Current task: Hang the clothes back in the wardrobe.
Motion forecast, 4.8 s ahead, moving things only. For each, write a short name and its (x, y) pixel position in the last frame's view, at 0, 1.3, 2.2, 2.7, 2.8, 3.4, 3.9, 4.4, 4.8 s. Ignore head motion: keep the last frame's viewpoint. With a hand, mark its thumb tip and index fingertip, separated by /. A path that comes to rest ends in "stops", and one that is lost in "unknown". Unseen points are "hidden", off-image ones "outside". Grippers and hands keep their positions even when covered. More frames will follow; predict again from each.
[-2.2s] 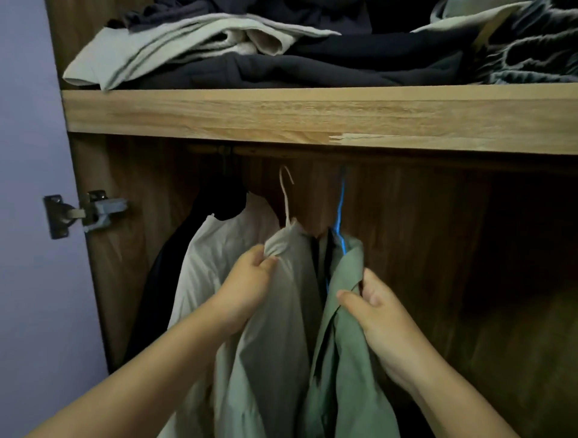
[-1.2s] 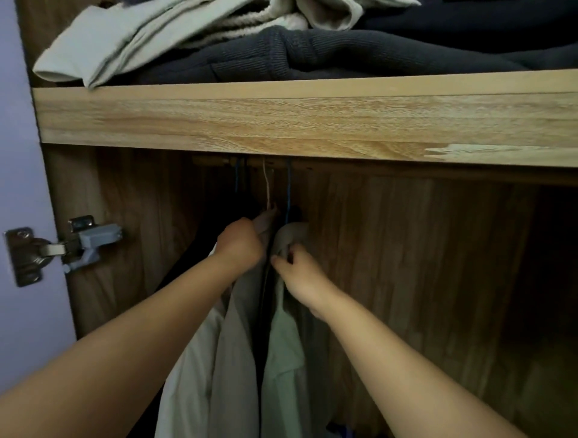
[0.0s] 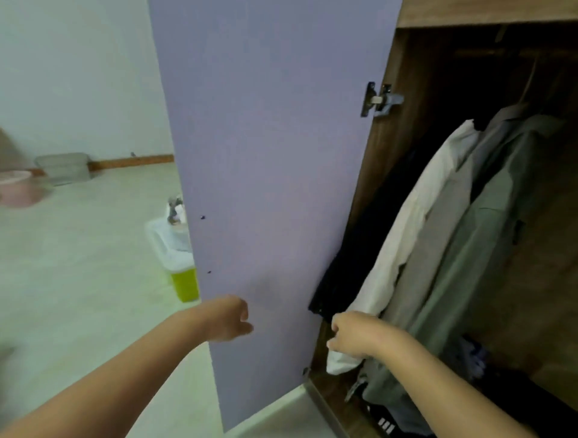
left hand: (253, 320)/(246, 311) outside outside outside outside outside unknown
right hand: (328, 337)/(333, 331) outside outside outside outside outside unknown

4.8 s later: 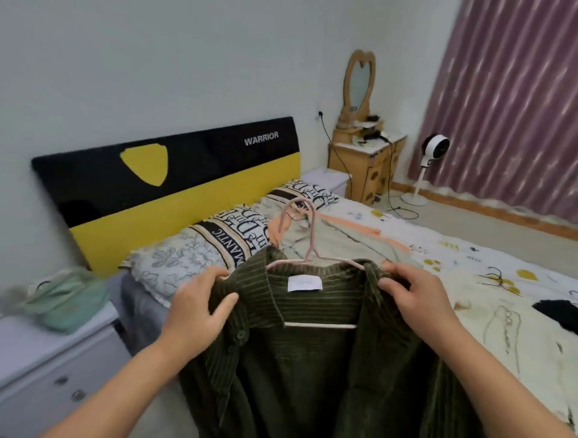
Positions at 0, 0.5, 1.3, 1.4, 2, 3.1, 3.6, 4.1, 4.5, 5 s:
dark olive striped shirt on pink hanger: (316, 375) (207, 432) outside outside hidden hidden hidden hidden hidden hidden
left hand: (239, 293)/(233, 275) outside/(11, 377) unknown
right hand: (378, 279)/(373, 282) (246, 291)/(244, 294) outside outside unknown

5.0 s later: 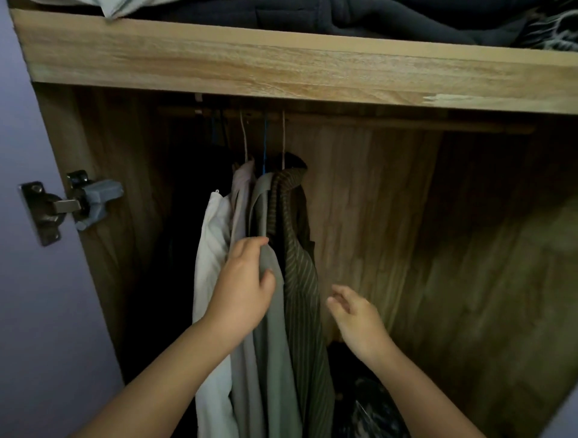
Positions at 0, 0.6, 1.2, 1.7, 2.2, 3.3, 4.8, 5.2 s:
left hand: (268, 262)/(267, 229) outside unknown
right hand: (327, 295)/(326, 282) outside unknown

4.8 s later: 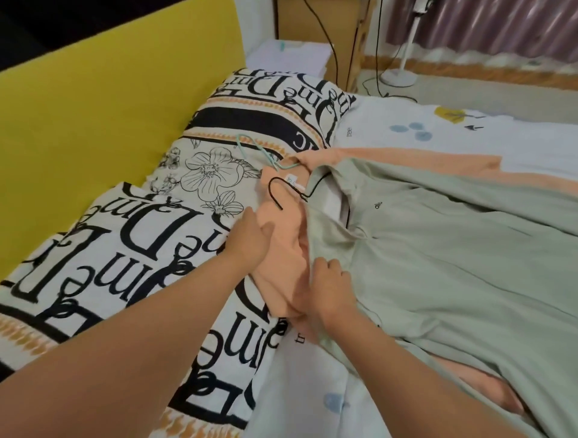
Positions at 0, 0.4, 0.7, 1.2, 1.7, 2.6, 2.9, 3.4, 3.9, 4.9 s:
pale green zip top on black hanger: (443, 262) (445, 266) (469, 247) hidden hidden hidden hidden hidden hidden hidden
peach shirt on mint hanger: (284, 257) (298, 258) (305, 251) hidden hidden hidden hidden hidden hidden hidden
left hand: (271, 221)/(253, 215) (304, 220)/(312, 223) (335, 212)/(334, 205) unknown
right hand: (309, 281)/(313, 274) (303, 251)/(303, 228) (308, 263)/(306, 219) unknown

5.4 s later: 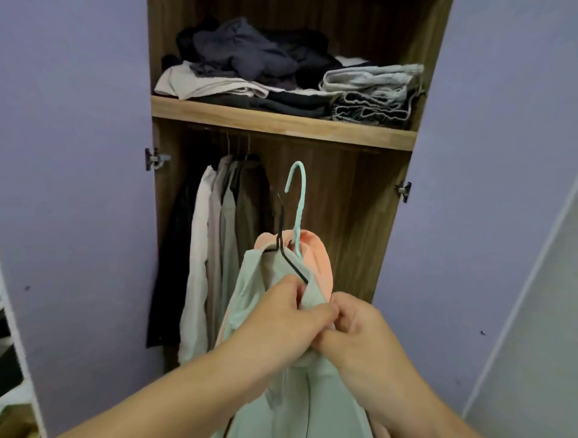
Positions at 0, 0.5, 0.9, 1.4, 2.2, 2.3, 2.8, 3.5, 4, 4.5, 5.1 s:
pale green zip top on black hanger: (294, 393) (317, 281) (273, 226) (266, 201) (269, 196) (263, 196) (260, 188) (248, 214) (248, 214) hidden hidden
peach shirt on mint hanger: (314, 262) (356, 272) (305, 227) (291, 201) (283, 202) (280, 202) (270, 196) (261, 222) (261, 222) hidden hidden
left hand: (345, 300)/(324, 298) (318, 238)/(328, 240) (283, 199)/(288, 203) (272, 172)/(272, 176) (261, 156)/(256, 156) (260, 160)/(258, 160) (254, 176)/(255, 173) (204, 251)/(203, 249) (141, 342)/(131, 342) outside unknown
right hand: (298, 322)/(301, 318) (335, 263)/(333, 257) (317, 219)/(319, 217) (298, 188)/(295, 189) (272, 169)/(270, 172) (269, 168)/(267, 168) (259, 182)/(257, 183) (263, 265)/(265, 270) (213, 310)/(215, 312) outside unknown

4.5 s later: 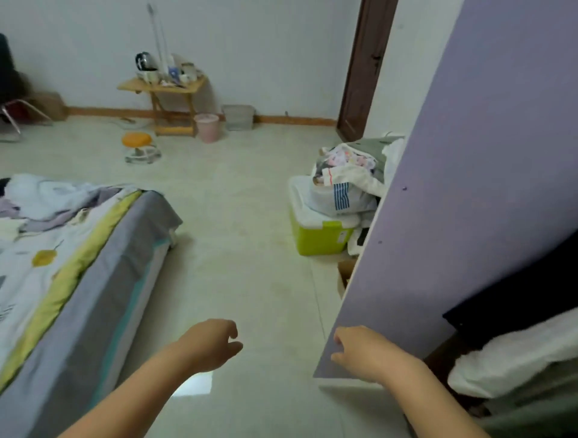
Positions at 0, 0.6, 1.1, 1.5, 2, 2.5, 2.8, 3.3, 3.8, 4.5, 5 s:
cream tops on black hangers: (9, 228) (9, 228) (9, 228) (9, 228) (9, 228) (9, 228) (9, 228) (9, 228) outside outside outside
left hand: (243, 336)/(239, 327) outside/(1, 323) outside outside outside outside outside outside outside outside outside
right hand: (333, 345)/(336, 338) (105, 286)/(120, 280) (46, 243)/(58, 238) (40, 208)/(45, 212) outside outside outside outside outside outside outside

